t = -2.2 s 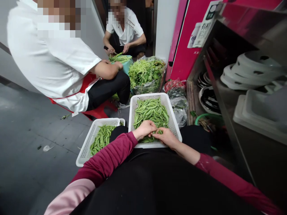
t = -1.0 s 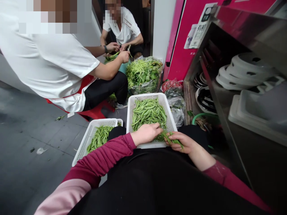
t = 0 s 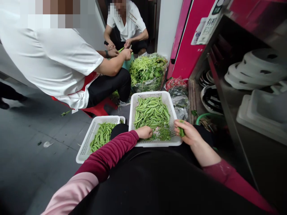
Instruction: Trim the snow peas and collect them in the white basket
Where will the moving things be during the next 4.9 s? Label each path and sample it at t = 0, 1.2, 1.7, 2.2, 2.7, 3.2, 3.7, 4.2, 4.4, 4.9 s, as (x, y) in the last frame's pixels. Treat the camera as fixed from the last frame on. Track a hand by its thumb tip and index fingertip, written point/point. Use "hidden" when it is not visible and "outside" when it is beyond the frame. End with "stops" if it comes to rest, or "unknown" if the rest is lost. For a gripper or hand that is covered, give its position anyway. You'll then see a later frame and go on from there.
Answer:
handful of green snow peas: (182, 130) (166, 128) (166, 129) (165, 135) (168, 129) (164, 132) (173, 143) (167, 133) (182, 123) (163, 132)
left hand: (151, 136)/(151, 137) (157, 137)/(159, 137) (160, 140)/(158, 141) (162, 143)/(162, 148) (161, 139)/(164, 144) (159, 141)/(158, 146) (150, 125)/(147, 128) (162, 135)/(158, 137) (158, 129)/(158, 134) (161, 121)/(163, 131)
right hand: (175, 123)/(175, 122) (161, 126)/(163, 128) (159, 126)/(163, 130) (158, 131)/(160, 134) (162, 126)/(166, 130) (158, 132)/(160, 133) (165, 133)/(166, 139) (161, 138)/(162, 138) (177, 118)/(176, 120) (156, 134)/(158, 133)

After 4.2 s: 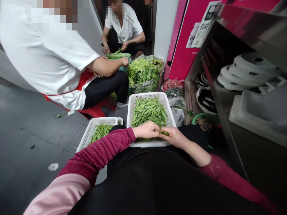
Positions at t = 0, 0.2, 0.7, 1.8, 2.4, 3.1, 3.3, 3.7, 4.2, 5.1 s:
handful of green snow peas: (165, 133) (179, 123) (161, 132) (168, 137) (166, 131) (179, 128) (161, 134) (161, 132) (164, 131) (168, 137)
left hand: (159, 135)/(156, 137) (156, 130)/(156, 134) (159, 121)/(160, 131) (151, 126)/(151, 130) (160, 130)/(159, 133) (147, 137)/(145, 135) (152, 131)/(149, 132) (159, 126)/(156, 129) (158, 135)/(157, 136) (155, 134)/(158, 131)
right hand: (159, 137)/(160, 137) (174, 118)/(173, 120) (154, 134)/(156, 133) (162, 134)/(159, 134) (161, 131)/(163, 135) (176, 119)/(178, 120) (154, 133)/(156, 132) (155, 130)/(157, 132) (158, 128)/(160, 130) (160, 135)/(160, 137)

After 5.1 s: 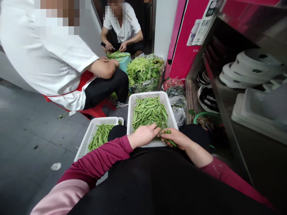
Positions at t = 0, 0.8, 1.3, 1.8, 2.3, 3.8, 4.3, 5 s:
handful of green snow peas: (169, 137) (180, 127) (158, 132) (167, 137) (173, 142) (163, 133) (167, 135) (174, 142)
left hand: (155, 134)/(159, 130) (150, 140)/(150, 138) (155, 127)/(153, 128) (161, 140)/(160, 142) (149, 128)/(152, 124) (157, 122)/(158, 124) (158, 137)/(158, 138) (158, 133)/(160, 131)
right hand: (160, 134)/(160, 137) (177, 118)/(179, 118) (152, 135)/(155, 134) (161, 132)/(164, 133) (165, 139)/(166, 138) (157, 130)/(156, 130) (160, 128)/(161, 130) (165, 138)/(164, 140)

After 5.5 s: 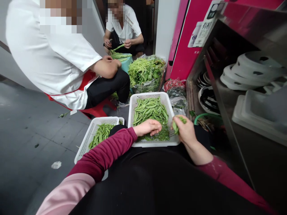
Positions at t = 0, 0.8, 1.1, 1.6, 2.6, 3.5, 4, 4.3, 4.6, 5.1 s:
handful of green snow peas: (178, 124) (165, 133) (166, 133) (165, 134) (169, 132) (201, 123) (164, 135) (167, 133) (166, 134) (177, 131)
left hand: (161, 126)/(161, 132) (157, 137)/(155, 136) (158, 132)/(160, 133) (159, 134)/(160, 135) (156, 135)/(156, 136) (150, 138)/(153, 137) (157, 134)/(154, 133) (159, 133)/(157, 132) (161, 130)/(159, 132) (157, 135)/(159, 133)
right hand: (176, 117)/(176, 119) (159, 134)/(159, 131) (162, 133)/(161, 131) (163, 134)/(162, 134) (167, 133)/(164, 129) (202, 113)/(201, 113) (158, 135)/(159, 131) (161, 131)/(161, 129) (162, 133)/(160, 132) (172, 126)/(173, 124)

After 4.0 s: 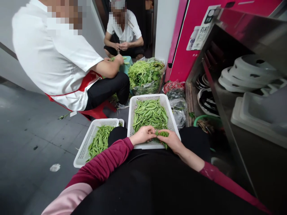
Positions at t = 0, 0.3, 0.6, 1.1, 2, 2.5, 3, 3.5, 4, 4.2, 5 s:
handful of green snow peas: (163, 136) (166, 134) (165, 135) (177, 132) (187, 122) (176, 135) (165, 135) (166, 134) (176, 131) (181, 130) (167, 132)
left hand: (156, 136)/(154, 134) (158, 134)/(156, 133) (160, 132)/(158, 134) (156, 136)/(158, 134) (158, 137)/(160, 137) (147, 133)/(149, 132) (155, 134)/(153, 133) (159, 131)/(159, 134) (151, 134)/(151, 137) (153, 140)/(156, 132) (163, 128)/(159, 132)
right hand: (158, 136)/(158, 133) (160, 133)/(160, 131) (162, 134)/(159, 133) (172, 127)/(173, 125) (187, 115)/(187, 115) (172, 126)/(173, 127) (160, 132)/(161, 130) (163, 133)/(161, 132) (169, 131)/(169, 129) (174, 129)/(175, 128) (162, 132)/(162, 129)

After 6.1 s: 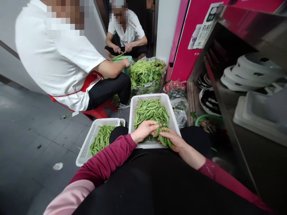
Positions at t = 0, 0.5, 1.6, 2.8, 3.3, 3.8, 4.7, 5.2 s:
handful of green snow peas: (165, 138) (167, 139) (174, 145) (187, 119) (119, 128) hidden hidden hidden
left hand: (160, 125)/(159, 128) (162, 129)/(160, 133) (156, 133)/(159, 128) (152, 142)/(155, 132) (154, 148)/(156, 147) (151, 148)/(152, 148) unknown
right hand: (160, 133)/(159, 132) (162, 132)/(161, 132) (166, 139)/(167, 139) (184, 112)/(184, 111) (111, 125)/(112, 123) (88, 125)/(91, 123) unknown

